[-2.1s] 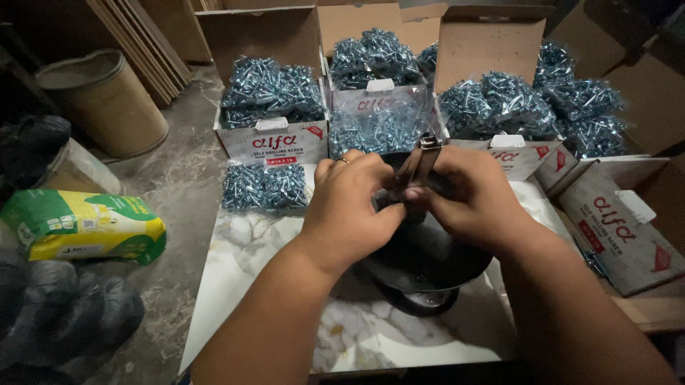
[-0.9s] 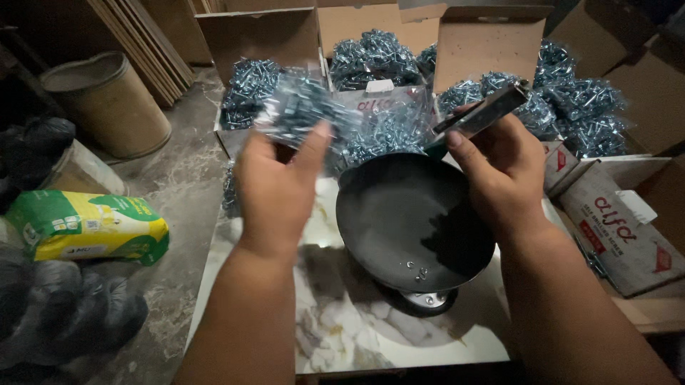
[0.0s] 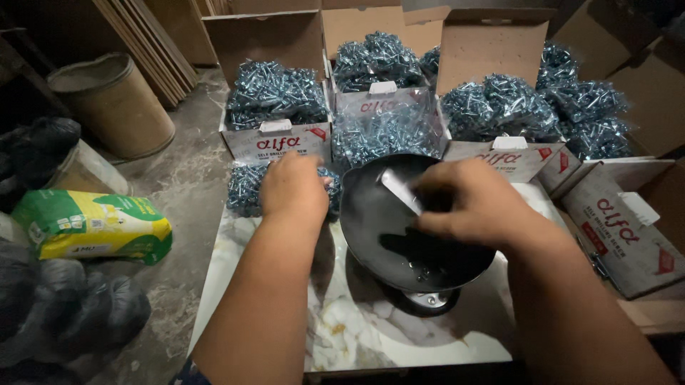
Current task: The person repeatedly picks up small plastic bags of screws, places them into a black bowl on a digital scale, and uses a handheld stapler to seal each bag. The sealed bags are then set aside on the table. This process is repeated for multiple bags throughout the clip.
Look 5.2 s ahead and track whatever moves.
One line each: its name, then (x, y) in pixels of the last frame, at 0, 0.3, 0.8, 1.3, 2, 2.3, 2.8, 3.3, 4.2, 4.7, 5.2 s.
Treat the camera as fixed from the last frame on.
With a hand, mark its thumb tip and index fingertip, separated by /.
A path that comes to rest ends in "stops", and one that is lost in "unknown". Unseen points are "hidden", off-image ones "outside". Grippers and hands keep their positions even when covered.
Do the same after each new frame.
metal handheld stapler: (405, 194) (400, 233) (397, 234) (401, 224) hidden hidden hidden (446, 211) (446, 211) hidden hidden
small plastic bag of screws: hidden hidden hidden hidden (416, 189) (395, 209) (397, 215) (399, 208) (400, 211) stops
left hand: (325, 181)/(321, 167) (346, 146)/(338, 113) (350, 148)/(357, 127) (340, 135)/(338, 107) (397, 188)/(410, 148) (410, 193)/(390, 169) (391, 168)/(391, 163) (395, 170)/(392, 169) (418, 188)/(405, 154) (402, 167)/(409, 167) (401, 163)/(405, 166)
right hand: (417, 222)/(418, 197) (411, 250)/(425, 233) (407, 251)/(420, 236) (413, 246)/(425, 226) (405, 238)/(405, 141) (409, 210)/(401, 190) (411, 206)/(406, 181) (430, 162)/(434, 163) (412, 189)/(421, 178) (411, 194)/(422, 192) (411, 193)/(410, 195)

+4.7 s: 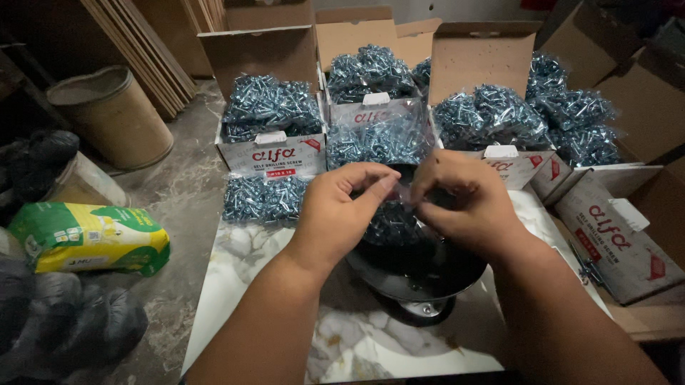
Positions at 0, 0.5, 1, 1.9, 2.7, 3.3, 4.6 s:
left hand: (393, 177)/(400, 178) (391, 174)/(395, 177) (385, 178)/(381, 183) (396, 191)/(392, 196) (384, 196)/(393, 190) (380, 202)/(390, 200) (376, 204)/(383, 207)
right hand: (402, 204)/(413, 202) (402, 203)/(401, 205) (405, 204)/(395, 195) (399, 205)/(401, 188) (406, 204)/(407, 194) (409, 209)/(402, 204) (430, 228)/(416, 189)

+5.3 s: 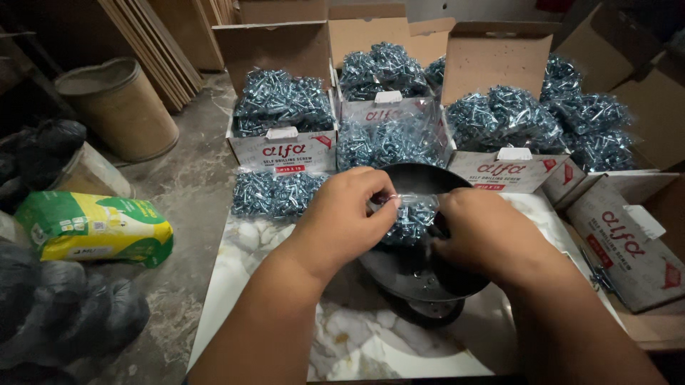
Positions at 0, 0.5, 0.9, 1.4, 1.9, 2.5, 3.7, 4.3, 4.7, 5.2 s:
metal handheld stapler: (435, 237) (474, 129) (454, 159) (430, 175) (432, 173) (437, 176) (532, 139) (508, 147) (490, 151) (408, 221)
small plastic bag of screws: (408, 220) (408, 219) (409, 220) (411, 218) (411, 219) (405, 211) (291, 125) (313, 177) (323, 175) (329, 180)
left hand: (397, 198)/(390, 203) (396, 199)/(392, 207) (397, 201)/(393, 204) (402, 200)/(390, 203) (399, 204)/(392, 205) (414, 216)/(409, 206) (313, 141)/(264, 112) (331, 229)/(325, 164) (318, 215)/(330, 157) (336, 198)/(337, 163)
right hand: (437, 247)/(448, 223) (497, 135)/(483, 110) (448, 179)/(447, 156) (422, 198)/(428, 186) (418, 195)/(434, 191) (416, 197)/(438, 201) (513, 138)/(532, 123) (477, 153)/(495, 130) (456, 161)/(475, 134) (416, 233)/(418, 214)

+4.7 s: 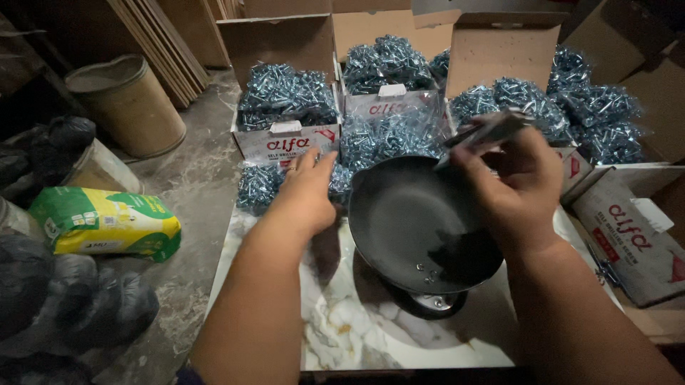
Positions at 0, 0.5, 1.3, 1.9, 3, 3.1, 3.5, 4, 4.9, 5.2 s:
metal handheld stapler: (484, 139) (405, 212) (438, 221) (438, 221) (438, 221) (438, 221) (438, 221) hidden hidden hidden
small plastic bag of screws: hidden hidden (430, 135) (431, 135) (396, 214) (399, 215) (396, 214) (397, 218) (407, 217) (405, 220)
left hand: (320, 208)/(332, 151) (338, 191)/(340, 157) (358, 172)/(362, 163) (362, 173)/(365, 163) (398, 163)/(409, 177) (419, 201)/(411, 173) (402, 169)/(407, 170) (412, 174)/(412, 177) (394, 201)/(404, 188) (395, 200)/(406, 195)
right hand: (457, 153)/(476, 126) (417, 226)/(420, 207) (461, 150)/(460, 112) (467, 124)/(457, 118) (429, 200)/(428, 191) (427, 197)/(426, 190) (420, 205)/(428, 193) (412, 207)/(412, 201) (414, 202)/(408, 183) (409, 203)/(408, 189)

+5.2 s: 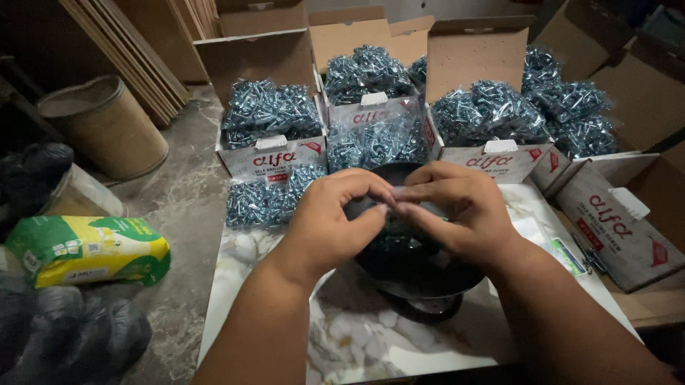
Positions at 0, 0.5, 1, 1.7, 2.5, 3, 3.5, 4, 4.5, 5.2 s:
metal handheld stapler: hidden hidden hidden hidden hidden hidden hidden (427, 238) (438, 169) (420, 182)
left hand: (384, 209)/(395, 203) (389, 201)/(397, 196) (377, 202)/(394, 200) (381, 208)/(389, 202) (379, 206)/(393, 206) (380, 211)/(383, 214) (378, 202)/(384, 204) (382, 207)/(378, 212) stops
right hand: (399, 211)/(397, 197) (405, 207)/(407, 185) (407, 211)/(399, 213) (404, 214)/(398, 203) (400, 216)/(398, 207) (400, 218)/(399, 212) (417, 195)/(409, 191) (440, 236)/(436, 225) (432, 199)/(435, 183) (411, 216)/(421, 203)

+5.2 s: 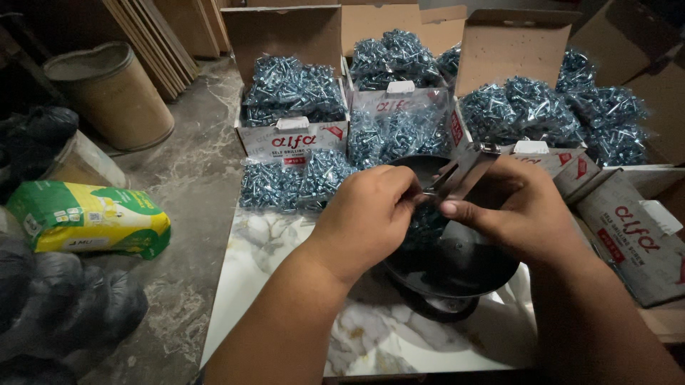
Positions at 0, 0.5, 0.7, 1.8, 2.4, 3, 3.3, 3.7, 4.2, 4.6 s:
metal handheld stapler: (460, 176) (462, 175) (462, 176) (548, 136) (542, 132) (425, 217) (430, 223) stops
small plastic bag of screws: (424, 224) (426, 225) (423, 216) (427, 216) (303, 154) (300, 164) stops
small plastic bag of screws: hidden hidden hidden hidden (434, 134) (434, 134) (434, 134) (434, 134) (418, 134) (438, 115)
left hand: (409, 199)/(410, 199) (443, 202)/(420, 182) (439, 224)/(425, 203) (419, 235)/(402, 222) (279, 147)/(270, 130) (329, 154)/(311, 141) (387, 179)/(384, 178) (391, 189)/(387, 185) stops
right hand: (443, 211)/(456, 198) (442, 205)/(456, 196) (441, 206)/(452, 201) (520, 163)/(537, 149) (511, 147)/(533, 147) (440, 233)/(444, 212) (440, 210)/(443, 187) (448, 141)/(442, 100) (439, 125)/(430, 119) (466, 96)/(453, 88)

